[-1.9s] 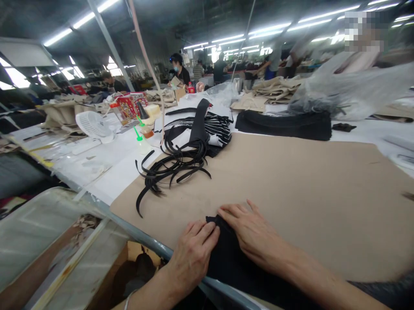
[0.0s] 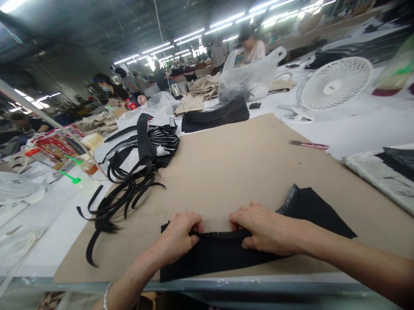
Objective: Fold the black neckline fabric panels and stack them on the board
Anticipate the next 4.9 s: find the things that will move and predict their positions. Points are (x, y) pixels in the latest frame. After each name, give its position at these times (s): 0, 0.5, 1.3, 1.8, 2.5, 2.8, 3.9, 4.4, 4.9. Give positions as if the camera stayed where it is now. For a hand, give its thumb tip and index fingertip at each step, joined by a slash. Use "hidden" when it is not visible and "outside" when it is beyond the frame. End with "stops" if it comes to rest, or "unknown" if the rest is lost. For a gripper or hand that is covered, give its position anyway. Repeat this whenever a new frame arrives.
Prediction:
black curved neckline fabric panel: (249, 256) (252, 256) (261, 230) (261, 233) (258, 234) (259, 233) (257, 255) (256, 255) (252, 252)
left hand: (192, 239)/(199, 238) (217, 240)/(223, 236) (190, 232)/(198, 232) (190, 233)/(200, 235) (184, 256)/(199, 233) (172, 234)/(182, 220) (207, 243)/(225, 235) (213, 241)/(229, 238) (220, 248)/(231, 232)
right hand: (248, 244)/(238, 236) (244, 239)/(238, 235) (213, 235)/(208, 235) (214, 236)/(210, 242) (214, 244)/(208, 245) (214, 243)/(210, 248) (235, 236)/(231, 235) (238, 236)/(234, 239) (244, 235)/(245, 241)

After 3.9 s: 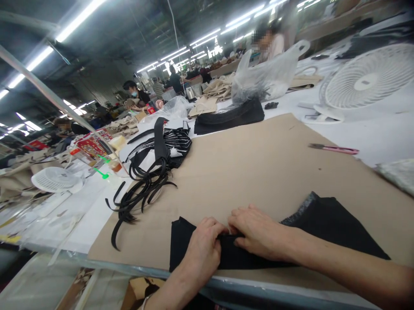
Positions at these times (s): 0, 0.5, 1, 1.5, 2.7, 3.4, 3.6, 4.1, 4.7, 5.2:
black curved neckline fabric panel: (262, 262) (261, 262) (257, 257) (258, 256) (261, 257) (261, 260) (260, 261) (259, 259) (239, 249) (253, 250)
left hand: (212, 243)/(231, 237) (219, 242)/(234, 241) (225, 249)/(237, 235) (225, 250)/(240, 236) (236, 253)/(246, 233) (234, 253)/(242, 236) (239, 258)/(246, 241) (209, 252)/(214, 234) (197, 231)/(201, 218) (235, 238)/(250, 236)
right hand: (240, 240)/(236, 238) (243, 240)/(239, 242) (250, 239)/(251, 246) (256, 239)/(256, 248) (263, 242)/(267, 250) (263, 246)/(259, 250) (264, 246)/(257, 250) (264, 241)/(250, 244) (261, 245)/(255, 235) (263, 236)/(259, 237)

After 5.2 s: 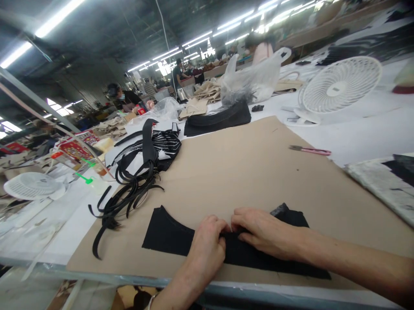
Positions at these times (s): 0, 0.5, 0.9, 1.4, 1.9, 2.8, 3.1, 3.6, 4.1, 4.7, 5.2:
black curved neckline fabric panel: (233, 251) (236, 250) (237, 251) (238, 250) (248, 255) (252, 257) (255, 257) (232, 251) (222, 250) (226, 251) (230, 250)
left hand: (217, 240)/(231, 237) (225, 248)/(234, 233) (221, 255)/(234, 235) (224, 255)/(235, 236) (237, 239)/(249, 235) (239, 249)/(253, 234) (243, 249)/(258, 229) (246, 249)/(262, 233) (246, 246)/(265, 230) (253, 244)/(270, 225) (257, 244)/(274, 223)
right hand: (242, 236)/(239, 238) (245, 234)/(245, 242) (249, 242)/(248, 245) (252, 239)/(250, 237) (255, 235)/(254, 239) (275, 234)/(274, 237) (277, 235)/(278, 238) (283, 231)/(286, 234) (286, 230)/(287, 232) (292, 229)/(288, 228) (295, 225)/(288, 227)

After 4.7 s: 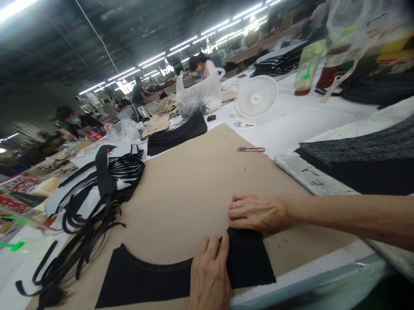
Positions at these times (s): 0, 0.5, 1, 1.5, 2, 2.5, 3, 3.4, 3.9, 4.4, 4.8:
black curved neckline fabric panel: (186, 278) (190, 276) (191, 274) (191, 272) (192, 273) (193, 273) (192, 273) (192, 273) (192, 272) (192, 273) (189, 274)
left hand: (216, 257)/(227, 231) (218, 255)/(230, 228) (219, 252)/(230, 226) (222, 252)/(231, 227) (221, 252)/(232, 224) (222, 251)/(233, 223) (222, 251)/(233, 225) (221, 253)/(232, 226) (221, 256)/(228, 231) (219, 254)/(231, 228) (223, 236)/(230, 220)
right hand: (241, 230)/(239, 230) (243, 225)/(240, 228) (245, 222)/(238, 225) (245, 220)/(239, 224) (243, 219)/(243, 225) (245, 220)/(239, 224) (243, 218)/(242, 224) (243, 221)/(245, 225) (243, 219)/(243, 224) (243, 220)/(244, 224) (247, 218)/(235, 220)

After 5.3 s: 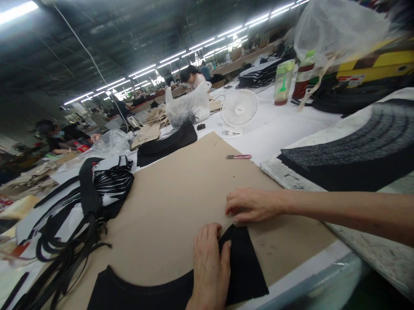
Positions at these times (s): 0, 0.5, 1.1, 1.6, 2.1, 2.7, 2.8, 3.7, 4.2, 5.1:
black curved neckline fabric panel: (182, 291) (181, 291) (171, 294) (178, 290) (179, 290) (182, 290) (182, 290) (186, 288) (182, 292) (221, 280)
left hand: (222, 242)/(224, 232) (223, 231)/(230, 229) (224, 228)/(227, 230) (221, 239)/(228, 231) (222, 238)/(231, 226) (219, 252)/(228, 228) (221, 251)/(228, 229) (222, 251)/(229, 228) (214, 253)/(225, 240) (198, 301)/(199, 272)
right hand: (235, 221)/(229, 219) (236, 229)/(230, 223) (237, 229)/(230, 223) (237, 225)/(230, 228) (234, 224)/(235, 227) (234, 227)/(239, 228) (235, 226)/(239, 227) (250, 229)/(229, 230) (246, 236)/(224, 234) (234, 263)/(215, 262)

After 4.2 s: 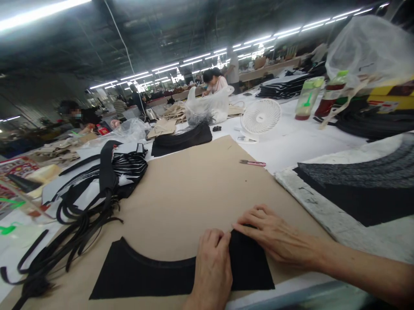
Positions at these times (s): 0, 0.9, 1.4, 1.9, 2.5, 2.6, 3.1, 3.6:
black curved neckline fabric panel: (181, 277) (208, 277) (178, 280) (191, 206) (187, 167) (189, 166) (184, 167) (184, 167)
black neckline fabric panel with gray glued edge: (385, 200) (385, 200) (385, 200) (385, 200) (385, 200) (385, 200) (385, 200) outside
left hand: (221, 245)/(233, 236) (202, 283)/(206, 259) (117, 258)/(108, 251) (142, 197)/(138, 197) (176, 171)/(177, 163) (180, 175)/(180, 167) (201, 177)/(203, 174) (320, 188)/(326, 173)
right hand: (256, 235)/(234, 229) (239, 258)/(221, 253) unknown

